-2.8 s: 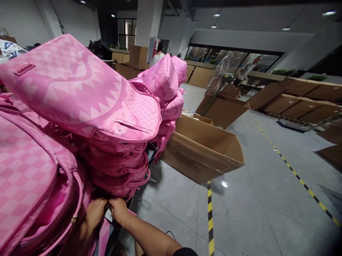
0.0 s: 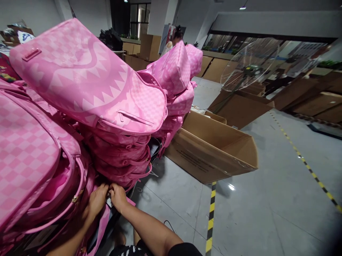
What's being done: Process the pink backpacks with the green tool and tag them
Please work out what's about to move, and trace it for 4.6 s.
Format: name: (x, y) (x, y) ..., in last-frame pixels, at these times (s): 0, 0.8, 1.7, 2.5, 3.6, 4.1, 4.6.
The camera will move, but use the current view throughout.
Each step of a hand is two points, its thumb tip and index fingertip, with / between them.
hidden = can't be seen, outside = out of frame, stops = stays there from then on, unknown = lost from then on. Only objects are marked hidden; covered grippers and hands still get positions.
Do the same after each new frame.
black hang tag with barcode label: (109, 202) (110, 202) (110, 202) (110, 202) (101, 219) hidden hidden
right hand: (112, 192)/(108, 189) (113, 190)/(109, 188) (113, 190)/(109, 188) (113, 190)/(109, 189) (83, 254)/(85, 245) outside outside

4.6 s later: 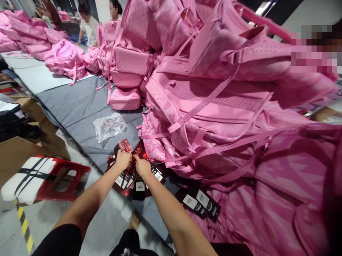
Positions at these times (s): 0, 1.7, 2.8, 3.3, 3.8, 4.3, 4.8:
black hang tag with red ribbon: (126, 158) hidden outside outside outside outside outside
right hand: (137, 161)/(134, 156) outside outside outside outside outside outside

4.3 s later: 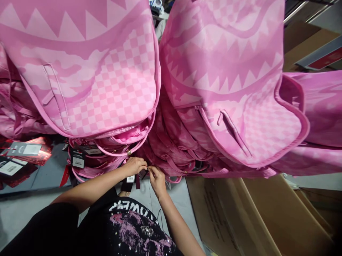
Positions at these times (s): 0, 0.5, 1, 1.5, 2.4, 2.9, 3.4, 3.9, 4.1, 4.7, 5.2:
black hang tag with red ribbon: (130, 179) (130, 180) (141, 183) (143, 183) (138, 186) (137, 185) (142, 182) (136, 185) (136, 186) (128, 189) hidden
left hand: (147, 168)/(147, 168) (145, 168)/(143, 169) (143, 167)/(145, 167) (143, 167)/(145, 168) (145, 170)/(147, 171) (146, 170)/(148, 170) (145, 170)/(147, 169) (146, 170)/(148, 169) (146, 170)/(148, 170) (150, 171)/(151, 164) (1, 159)/(9, 157)

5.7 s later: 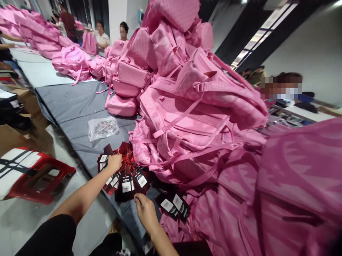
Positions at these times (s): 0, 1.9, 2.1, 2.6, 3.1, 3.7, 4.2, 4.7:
black hang tag with red string: (114, 171) outside outside outside outside outside outside outside
left hand: (125, 161)/(121, 159) outside outside outside outside outside outside outside
right hand: (138, 199)/(133, 197) outside outside outside outside unknown

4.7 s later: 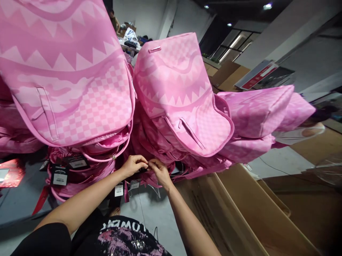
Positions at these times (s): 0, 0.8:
left hand: (146, 165)/(147, 165) (140, 167)/(141, 168)
right hand: (150, 163)/(148, 164) (147, 169)/(145, 172)

